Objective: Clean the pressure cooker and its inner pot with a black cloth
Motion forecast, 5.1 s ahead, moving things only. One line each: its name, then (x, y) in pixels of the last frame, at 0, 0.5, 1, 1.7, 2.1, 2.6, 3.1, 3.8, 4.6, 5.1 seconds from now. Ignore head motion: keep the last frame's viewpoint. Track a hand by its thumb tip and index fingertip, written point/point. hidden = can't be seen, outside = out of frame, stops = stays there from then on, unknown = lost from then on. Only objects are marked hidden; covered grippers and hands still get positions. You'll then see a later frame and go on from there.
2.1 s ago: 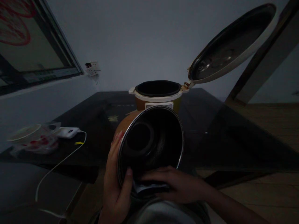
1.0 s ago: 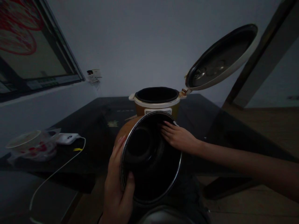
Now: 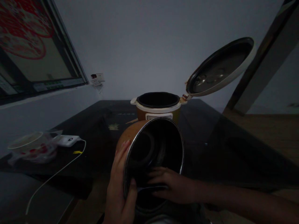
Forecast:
black cloth with white label: (149, 183) (148, 180) (149, 179) (160, 139) (159, 147) (156, 169) (163, 128) (155, 168) (159, 128) (149, 133)
left hand: (134, 173)/(129, 149) (135, 173)/(129, 148) (134, 174)/(129, 149) (135, 173)/(130, 148) (132, 170)/(126, 146) (135, 167)/(134, 141) (138, 166)/(137, 140) (137, 168)/(135, 142) (137, 168)/(133, 143) (135, 164)/(131, 140)
right hand: (152, 199)/(143, 191) (152, 193)/(141, 189) (151, 193)/(142, 187) (161, 144)/(160, 144) (161, 152)/(159, 151) (164, 177)/(155, 172) (166, 134)/(162, 130) (159, 177)/(153, 173) (160, 137)/(159, 137) (154, 138)/(146, 136)

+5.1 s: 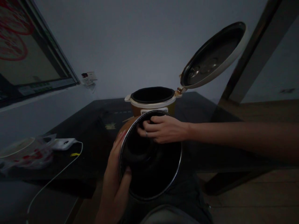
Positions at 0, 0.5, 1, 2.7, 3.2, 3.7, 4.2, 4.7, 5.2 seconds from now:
black cloth with white label: (144, 129) (152, 128) (154, 128) (155, 158) (129, 172) (126, 165) (125, 157) (124, 175) (137, 182)
right hand: (149, 134)/(142, 132) (155, 136)/(156, 135) (157, 135)/(156, 138) (161, 164)/(154, 160) (120, 169)/(116, 167) (120, 170)/(122, 152) (118, 155)/(120, 151) (117, 180)/(116, 160) (140, 192)/(132, 173)

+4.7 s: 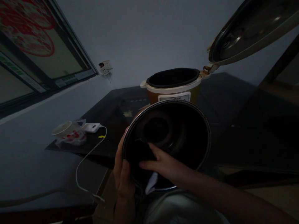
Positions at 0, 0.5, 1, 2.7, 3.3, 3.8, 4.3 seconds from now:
black cloth with white label: (144, 159) (156, 167) (142, 141) (178, 119) (177, 119) (145, 150) (155, 126)
right hand: (138, 164)/(136, 145) (159, 177)/(150, 158) (133, 145)/(133, 128) (176, 111)/(181, 111) (172, 110)/(177, 112) (138, 141)/(138, 134) (153, 118)/(154, 115)

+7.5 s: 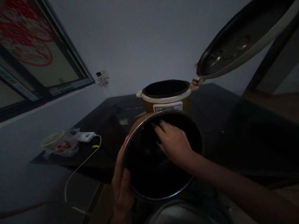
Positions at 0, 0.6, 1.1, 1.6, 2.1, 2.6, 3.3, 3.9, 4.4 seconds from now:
black cloth with white label: (154, 131) (163, 128) (167, 135) (163, 153) (149, 144) (144, 154) (158, 127) (145, 128) (139, 138)
left hand: (125, 165)/(123, 145) (125, 167)/(123, 146) (125, 167)/(123, 145) (126, 166)/(124, 145) (125, 167)/(118, 149) (125, 164)/(123, 144) (126, 159)/(124, 140) (127, 158)/(127, 139) (127, 157)/(127, 137)
right hand: (157, 136)/(148, 129) (165, 135)/(161, 137) (175, 142)/(173, 143) (169, 163)/(167, 163) (143, 144)/(135, 138) (141, 160)/(132, 143) (164, 130)/(159, 123) (150, 132)/(141, 128) (144, 146)/(136, 144)

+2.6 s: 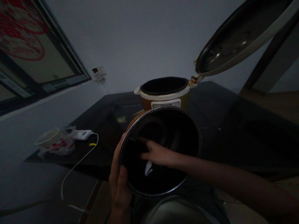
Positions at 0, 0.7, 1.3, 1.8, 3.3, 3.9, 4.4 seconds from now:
black cloth with white label: (142, 152) (156, 124) (142, 125) (137, 136) (149, 123) (145, 142) (156, 131)
left hand: (122, 162)/(120, 142) (123, 157)/(121, 137) (124, 156)/(124, 136) stops
right hand: (138, 158)/(130, 141) (162, 127)/(157, 120) (147, 130)/(139, 125) (142, 144)/(133, 142) (155, 126)/(149, 123) (151, 145)/(146, 143) (162, 131)/(157, 129)

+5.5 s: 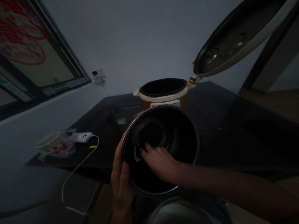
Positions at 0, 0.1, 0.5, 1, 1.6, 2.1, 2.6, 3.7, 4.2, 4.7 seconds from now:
black cloth with white label: (141, 151) (142, 152) (158, 123) (155, 134) (157, 126) (153, 146) (141, 142) (140, 156) (153, 124) (162, 160)
right hand: (149, 158)/(141, 153) (150, 157)/(142, 153) (164, 126)/(159, 122) (161, 139)/(155, 136) (163, 130)/(157, 126) (160, 149)/(155, 146) (139, 145)/(132, 136) (148, 161)/(139, 159) (155, 124)/(150, 123) (166, 162)/(163, 163)

